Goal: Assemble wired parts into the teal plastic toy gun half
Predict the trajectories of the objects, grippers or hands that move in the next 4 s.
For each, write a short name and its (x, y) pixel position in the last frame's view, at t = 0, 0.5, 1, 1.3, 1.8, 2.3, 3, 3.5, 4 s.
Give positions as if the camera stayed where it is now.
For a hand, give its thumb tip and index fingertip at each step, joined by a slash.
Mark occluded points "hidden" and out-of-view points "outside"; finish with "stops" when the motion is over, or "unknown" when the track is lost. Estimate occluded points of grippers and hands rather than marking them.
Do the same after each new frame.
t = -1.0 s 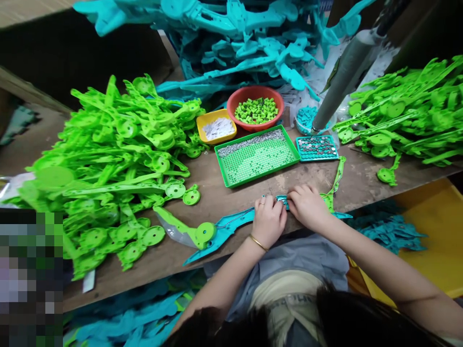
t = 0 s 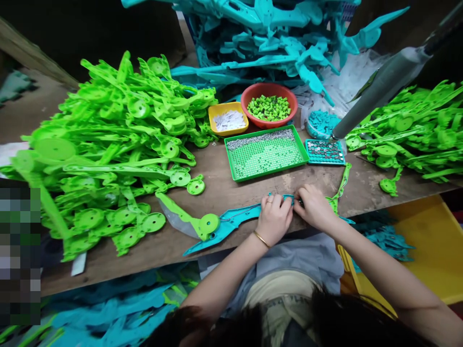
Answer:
left hand: (292, 207)/(291, 202) (292, 207)/(290, 203) (291, 207)/(289, 205) (291, 207)/(290, 205) (291, 207)/(290, 204) (292, 207)/(290, 205) (299, 212)/(299, 202) (297, 213)/(299, 207) (297, 213)/(298, 209)
right hand: (296, 200)/(296, 200) (295, 201)/(293, 202) (295, 201)/(293, 201) (295, 203)/(294, 203) (295, 200)/(294, 201) (297, 198)/(296, 199) (312, 215)/(308, 208) (313, 217)/(307, 214) (314, 221)/(311, 210)

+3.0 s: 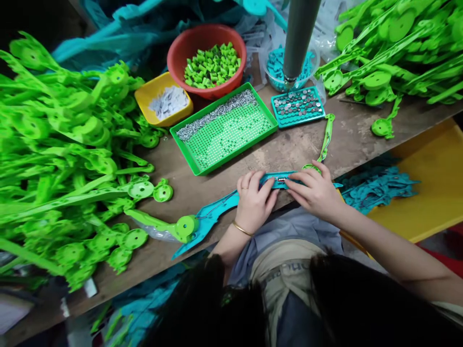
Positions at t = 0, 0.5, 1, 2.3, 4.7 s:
left hand: (277, 191)/(275, 180) (275, 191)/(276, 184) (275, 192)/(275, 188) (255, 193)/(256, 187) unknown
right hand: (290, 190)/(286, 184) (293, 192)/(287, 190) (294, 195)/(290, 184) (311, 179)/(309, 172) (352, 55)/(345, 58)

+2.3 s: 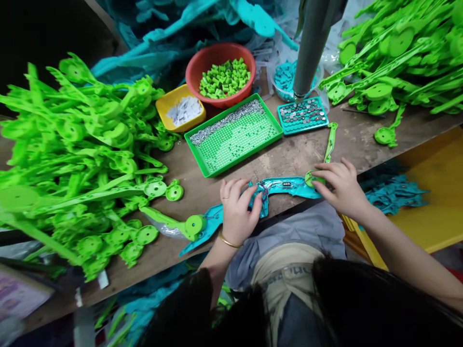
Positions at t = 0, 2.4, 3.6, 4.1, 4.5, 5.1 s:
translucent plastic blade piece: hidden hidden (380, 115) (351, 135) (321, 155) (318, 158)
right hand: (314, 184)/(312, 177) (353, 71)/(346, 73) (357, 137)/(362, 133) (346, 153)/(350, 147) (328, 166)/(324, 165) (326, 166)/(325, 165)

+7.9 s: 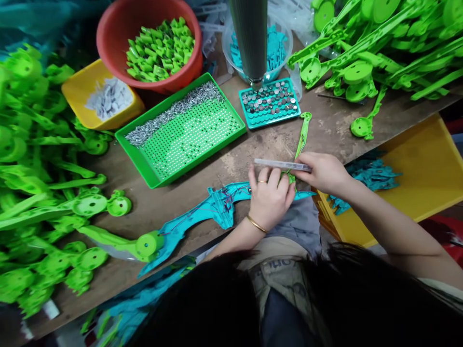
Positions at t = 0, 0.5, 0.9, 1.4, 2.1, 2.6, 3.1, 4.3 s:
translucent plastic blade piece: (283, 165) (327, 145) (305, 147) (300, 150) (329, 123) (330, 117) stops
left hand: (292, 186)/(289, 179) (301, 195)/(288, 178) (305, 182)/(297, 167) (302, 182)/(299, 166) (302, 182)/(298, 167) (301, 182)/(298, 166) (301, 183)/(297, 168) (294, 181)/(298, 160)
right hand: (293, 171)/(298, 169) (322, 150)/(321, 149) (300, 165)/(301, 160) (302, 162)/(303, 162) (318, 145)/(318, 135) (301, 163)/(297, 160) (300, 165)/(295, 163) (304, 151)/(300, 145)

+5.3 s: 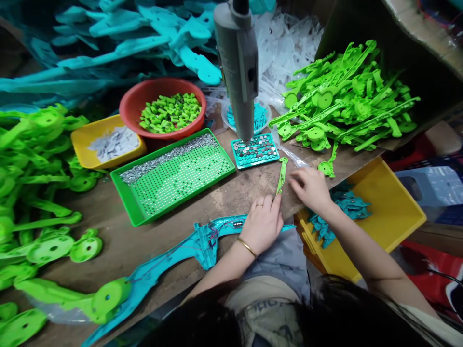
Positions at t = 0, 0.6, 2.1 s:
translucent plastic blade piece: (296, 160) (314, 170) (282, 191)
left hand: (279, 213)/(280, 195) (274, 225)/(272, 209) (281, 236)/(281, 212)
right hand: (291, 179)/(290, 175) (314, 175)/(308, 174) (282, 194)/(288, 174)

